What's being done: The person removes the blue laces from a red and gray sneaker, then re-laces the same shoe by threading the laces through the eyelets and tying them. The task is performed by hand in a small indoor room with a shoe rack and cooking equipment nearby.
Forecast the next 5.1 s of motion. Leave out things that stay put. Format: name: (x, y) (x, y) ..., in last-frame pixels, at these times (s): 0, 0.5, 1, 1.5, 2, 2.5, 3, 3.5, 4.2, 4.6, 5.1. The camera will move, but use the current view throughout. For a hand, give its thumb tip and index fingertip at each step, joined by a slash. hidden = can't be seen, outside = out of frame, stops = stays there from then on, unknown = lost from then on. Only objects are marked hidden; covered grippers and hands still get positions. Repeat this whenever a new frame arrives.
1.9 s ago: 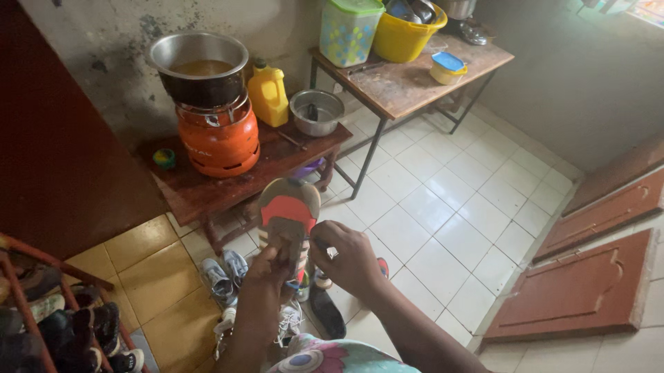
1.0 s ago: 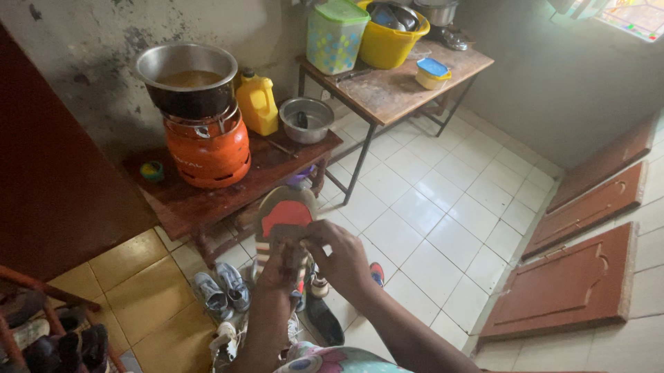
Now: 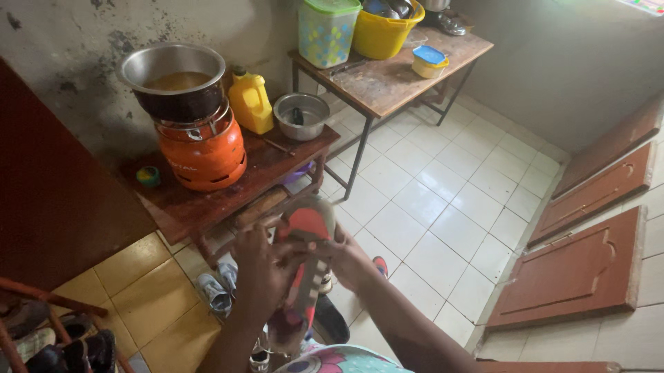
red and gray sneaker: (304, 267) (307, 260) (301, 263) (326, 238) (313, 236) (305, 252) (304, 255) (316, 236) (312, 254) (312, 253) (311, 236)
blue shoelace: (319, 262) (318, 253) (316, 245) (351, 233) (323, 247) (319, 255) (316, 260) (334, 237) (330, 252) (326, 257) (311, 252)
left hand: (306, 259)/(304, 241) (300, 258)/(295, 248) (290, 254)/(291, 255) (275, 277)/(274, 261) (302, 254)/(297, 239) (297, 243)/(301, 238) (295, 254)/(298, 246) (280, 265)/(273, 250) (309, 253)/(308, 240) (302, 259)/(302, 250) (319, 263)/(302, 246)
right hand: (314, 244)/(310, 215) (321, 226)/(312, 222) (333, 215)/(322, 215) (366, 204)/(352, 202) (337, 213)/(329, 207) (313, 228)/(321, 207) (314, 229)/(319, 208) (336, 211)/(340, 194) (326, 221)/(325, 208) (328, 225)/(329, 207) (325, 221)/(329, 202)

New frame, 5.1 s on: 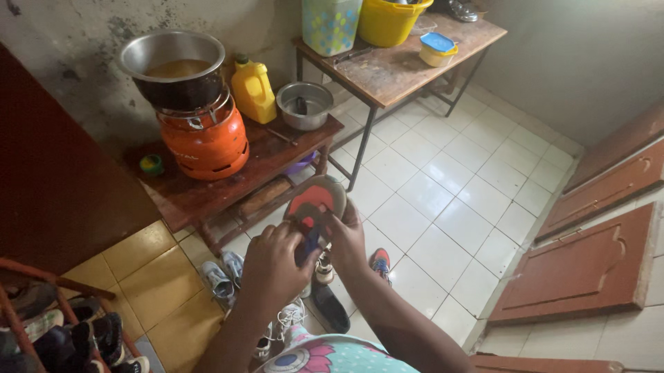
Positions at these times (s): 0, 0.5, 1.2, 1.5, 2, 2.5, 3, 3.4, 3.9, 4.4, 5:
red and gray sneaker: (310, 226) (308, 230) (303, 262) (317, 237) (334, 231) (311, 245) (325, 236) (336, 233) (324, 234) (325, 236) (321, 245)
blue shoelace: (309, 242) (308, 237) (294, 221) (264, 204) (245, 205) (282, 215) (249, 228) (261, 245) (324, 227) (330, 221) (319, 231)
left hand: (316, 253)/(300, 236) (302, 235)/(296, 235) (287, 216)/(284, 227) (223, 200)/(233, 212) (197, 205)/(208, 219) (252, 209)/(257, 219) (196, 236)/(189, 232) (198, 256)/(192, 250) (309, 244)/(306, 230) (304, 251)/(310, 228) (280, 242)/(279, 236)
right hand: (324, 211)/(329, 192) (318, 213)/(322, 196) (304, 235)/(299, 230) (330, 210)/(321, 206) (348, 204)/(339, 194) (329, 223)/(343, 197) (354, 213)/(355, 196) (368, 208)/(370, 193) (345, 217)/(345, 198) (345, 219)/(345, 197) (352, 214)/(357, 194)

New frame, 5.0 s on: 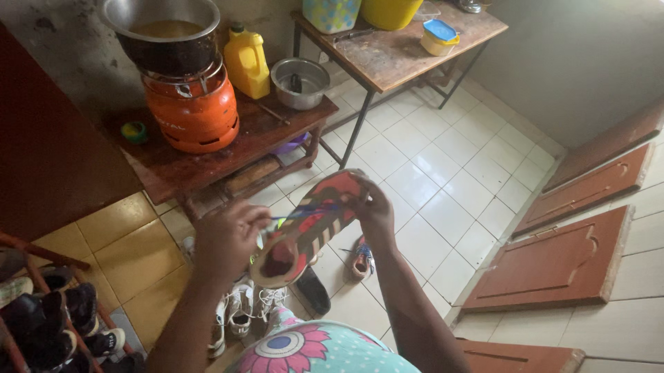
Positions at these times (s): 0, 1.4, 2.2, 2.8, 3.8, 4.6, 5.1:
red and gray sneaker: (309, 226) (307, 223) (311, 219) (302, 234) (291, 260) (293, 287) (292, 278)
blue shoelace: (308, 211) (301, 218) (252, 183) (243, 152) (295, 173) (281, 198) (302, 195)
left hand: (267, 220)/(266, 215) (278, 223)/(280, 218) (212, 176)/(221, 189) (200, 130)/(211, 137) (266, 154)/(280, 159) (261, 181)/(256, 181) (292, 183)/(291, 182)
right hand: (342, 196)/(349, 176) (330, 196)/(336, 175) (347, 191)/(353, 174) (328, 205)/(333, 189) (314, 223)/(311, 207) (302, 212)/(298, 228) (311, 198)/(304, 213)

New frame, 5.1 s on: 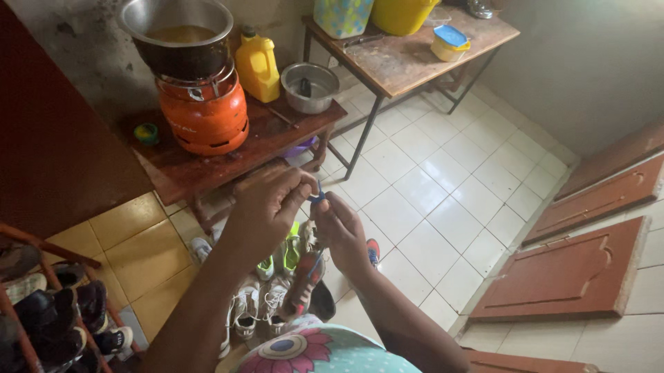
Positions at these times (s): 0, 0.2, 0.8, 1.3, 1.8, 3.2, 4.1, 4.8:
red and gray sneaker: (305, 282) (299, 282) (278, 278) (281, 266) (287, 280) (272, 294) (266, 299) (262, 291)
blue shoelace: (317, 199) (312, 200) (300, 219) (299, 201) (298, 219) (263, 196) (279, 211) (274, 226)
left hand: (309, 187)/(308, 185) (306, 184)/(315, 182) (271, 196)/(280, 190) (287, 204)/(287, 196) (280, 202)/(278, 189) (273, 204)/(256, 166) (264, 201)/(262, 196) (270, 209)/(262, 198)
right hand: (326, 201)/(318, 216) (323, 202)/(313, 210) (315, 190)/(298, 188) (309, 171)/(294, 167) (302, 182)/(286, 170) (277, 211)/(273, 210) (285, 198)/(274, 195) (275, 206)/(273, 210)

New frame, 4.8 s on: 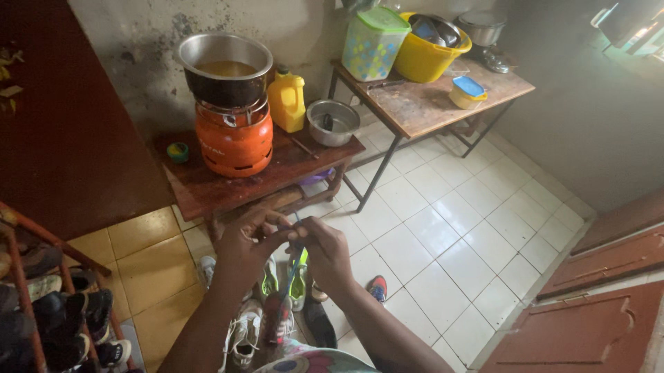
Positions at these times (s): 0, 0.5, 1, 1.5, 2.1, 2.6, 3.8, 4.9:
red and gray sneaker: (278, 317) (276, 325) (282, 309) (278, 315) (322, 286) (295, 297) (308, 248) (248, 224)
blue shoelace: (295, 254) (301, 246) (306, 228) (312, 231) (384, 211) (350, 268) (344, 252) (266, 256)
left hand: (293, 237)/(286, 226) (298, 246)/(299, 240) (300, 241)/(308, 241) (303, 250)/(302, 239) (326, 273)/(334, 266) (319, 264)/(325, 256) (317, 262)/(273, 222) (249, 225)/(203, 185)
right hand: (298, 234)/(295, 238) (310, 228)/(305, 212) (317, 232)/(310, 228) (324, 230)/(316, 225) (389, 207)/(380, 204) (371, 260)/(370, 258) (339, 245)/(330, 247) (287, 269)/(289, 251)

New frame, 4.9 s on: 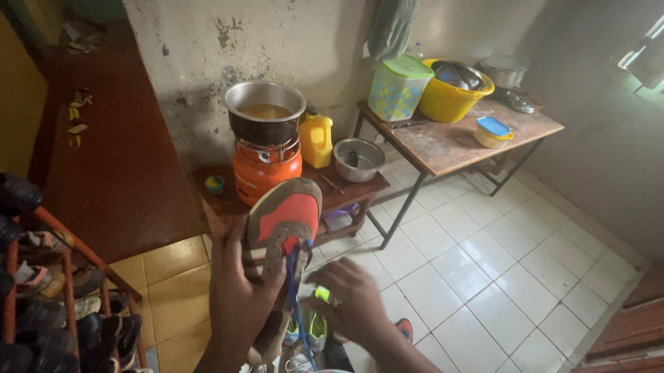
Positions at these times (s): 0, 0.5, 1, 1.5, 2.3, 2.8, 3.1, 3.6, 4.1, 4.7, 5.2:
red and gray sneaker: (280, 254) (272, 263) (295, 276) (338, 282) (346, 274) (342, 274) (343, 269) (337, 268) (315, 272) (328, 265) (317, 275)
blue shoelace: (295, 285) (284, 276) (304, 294) (326, 293) (327, 302) (323, 295) (324, 292) (325, 287) (316, 281) stops
left hand: (280, 255)/(244, 217) (276, 272)/(260, 253) (296, 294)/(307, 280) (337, 300)/(342, 275) (344, 304)/(339, 268) (334, 302)/(328, 272) (339, 292)/(323, 264) (333, 298)/(324, 266) (308, 289)/(284, 266) (333, 294)/(317, 249) (317, 292)/(299, 275)
right hand: (313, 300)/(315, 282) (290, 309)/(299, 294) (308, 321)/(310, 311) (339, 294)/(347, 287) (332, 309)/(340, 273) (338, 296)/(338, 289) (327, 300)/(320, 290) (329, 292)/(339, 264) (348, 293)/(353, 277) (327, 278)/(322, 268) (356, 280)/(356, 275)

